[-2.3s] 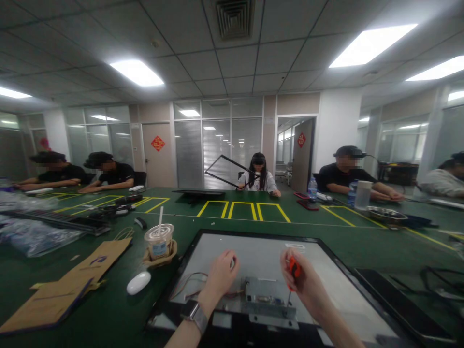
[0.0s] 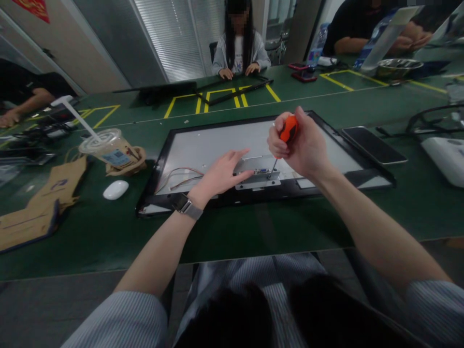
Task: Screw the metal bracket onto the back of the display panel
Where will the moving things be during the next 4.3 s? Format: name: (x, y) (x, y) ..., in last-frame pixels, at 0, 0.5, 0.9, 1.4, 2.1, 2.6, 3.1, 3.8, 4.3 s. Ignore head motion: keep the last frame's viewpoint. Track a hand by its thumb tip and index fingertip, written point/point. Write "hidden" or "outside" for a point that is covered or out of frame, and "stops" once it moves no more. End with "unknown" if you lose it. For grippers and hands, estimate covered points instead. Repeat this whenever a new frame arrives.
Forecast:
orange-handled screwdriver: (283, 140) (284, 144) (283, 144) (285, 142) (289, 141) (289, 143) (295, 142) (291, 140) (288, 140)
left hand: (253, 172)/(250, 150) (255, 176)/(250, 150) (257, 180)/(251, 151) (257, 187)/(254, 155) (248, 182)/(242, 159) (241, 183)/(241, 159) stops
right hand: (298, 97)/(282, 130) (300, 99)/(284, 135) (300, 104)/(286, 134) (309, 94)/(286, 132) (306, 96)/(293, 127) (303, 99)/(294, 131) (310, 100)/(295, 132) (319, 91)/(294, 124) (305, 103)/(287, 126)

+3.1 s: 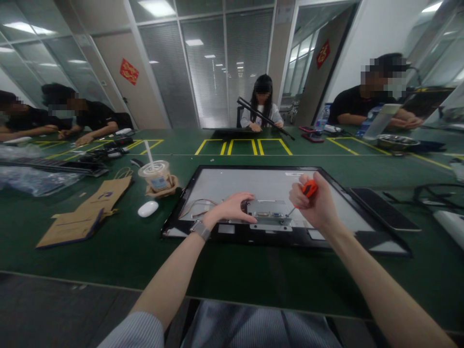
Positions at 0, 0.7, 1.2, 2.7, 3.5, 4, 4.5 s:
orange-handled screwdriver: (304, 195) (302, 193) (299, 192) (308, 197) (305, 194) (305, 192) (296, 192)
right hand: (314, 169)/(304, 188) (321, 163)/(304, 181) (311, 170)/(299, 182) (319, 170)/(310, 195) (315, 169)/(307, 189) (315, 175)/(305, 185) (304, 179)/(297, 174)

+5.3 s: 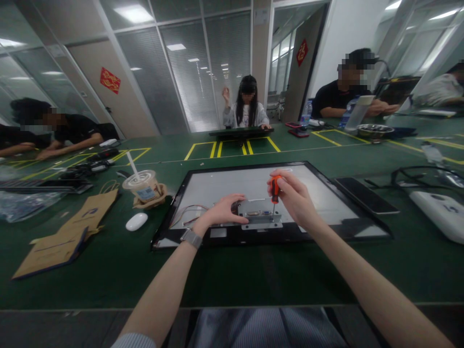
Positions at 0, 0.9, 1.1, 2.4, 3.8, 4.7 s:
right hand: (278, 180)/(272, 177) (283, 178)/(277, 174) (280, 180)/(276, 174) (264, 196)/(264, 178) (277, 182)/(274, 185) (287, 173)/(289, 182)

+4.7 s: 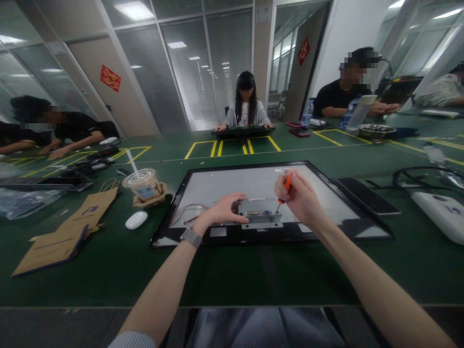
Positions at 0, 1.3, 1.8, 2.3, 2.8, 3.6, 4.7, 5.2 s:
orange-handled screwdriver: (284, 191) (286, 194) (285, 193) (289, 195) (286, 195) (289, 195) (284, 207) (281, 201)
right hand: (289, 172)/(290, 181) (292, 171)/(287, 186) (299, 167)/(284, 188) (294, 173)/(290, 187) (291, 171)/(288, 190) (281, 182)/(289, 197) (276, 179)/(284, 198) (283, 175)/(284, 192)

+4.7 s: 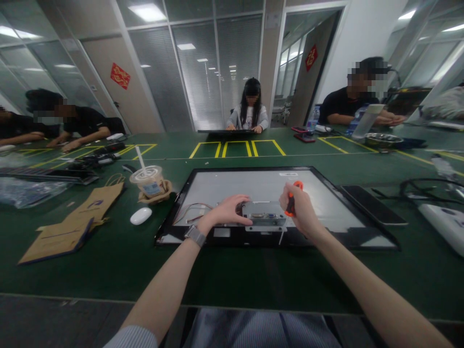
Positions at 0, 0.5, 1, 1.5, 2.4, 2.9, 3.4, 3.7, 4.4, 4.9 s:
orange-handled screwdriver: (290, 211) (287, 205) (284, 191) (282, 186) (289, 187) (284, 195) (318, 185) (325, 184) (319, 193) (317, 193)
left hand: (253, 225)/(252, 203) (252, 224)/(252, 202) (253, 225)/(252, 202) (254, 225)/(252, 202) (254, 222)/(252, 201) (254, 222)/(252, 202) (272, 221)/(273, 221) (267, 226)/(273, 226) (272, 219)/(276, 220) (272, 219)/(276, 221)
right hand: (283, 182)/(290, 202) (290, 179)/(290, 196) (273, 192)/(276, 188) (277, 188)/(278, 185) (285, 183)/(286, 188) (276, 192)/(283, 202) (315, 175)/(314, 186) (323, 174)/(321, 186) (319, 179)/(321, 190) (315, 179)/(320, 192)

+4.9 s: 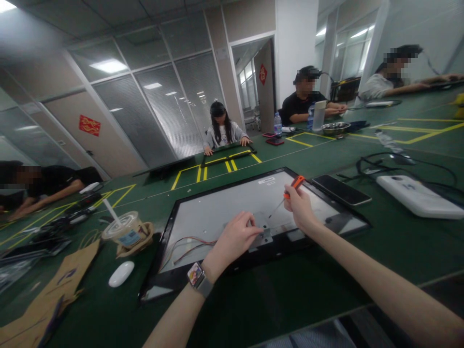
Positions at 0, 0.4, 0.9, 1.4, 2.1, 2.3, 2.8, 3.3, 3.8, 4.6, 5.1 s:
orange-handled screwdriver: (289, 195) (285, 197) (284, 198) (283, 198) (280, 200) (280, 200) (280, 204) (275, 208) (272, 209) (263, 205) (257, 209)
left hand: (258, 233)/(263, 234) (260, 237)/(266, 237) (262, 235)/(266, 236) (262, 235)/(264, 237) (260, 238)/(259, 241) (261, 238)/(258, 241) (261, 238)/(260, 240) (240, 220)/(242, 223) (228, 217)/(231, 216) stops
right hand: (282, 183)/(291, 194) (279, 185)/(288, 195) (278, 186)/(286, 195) (277, 187)/(285, 196) (274, 188)/(280, 199) (276, 189)/(279, 200) (275, 194)/(278, 205) (268, 203)/(273, 212) (263, 206)/(270, 215) (258, 211)/(252, 186) (253, 200)/(245, 195)

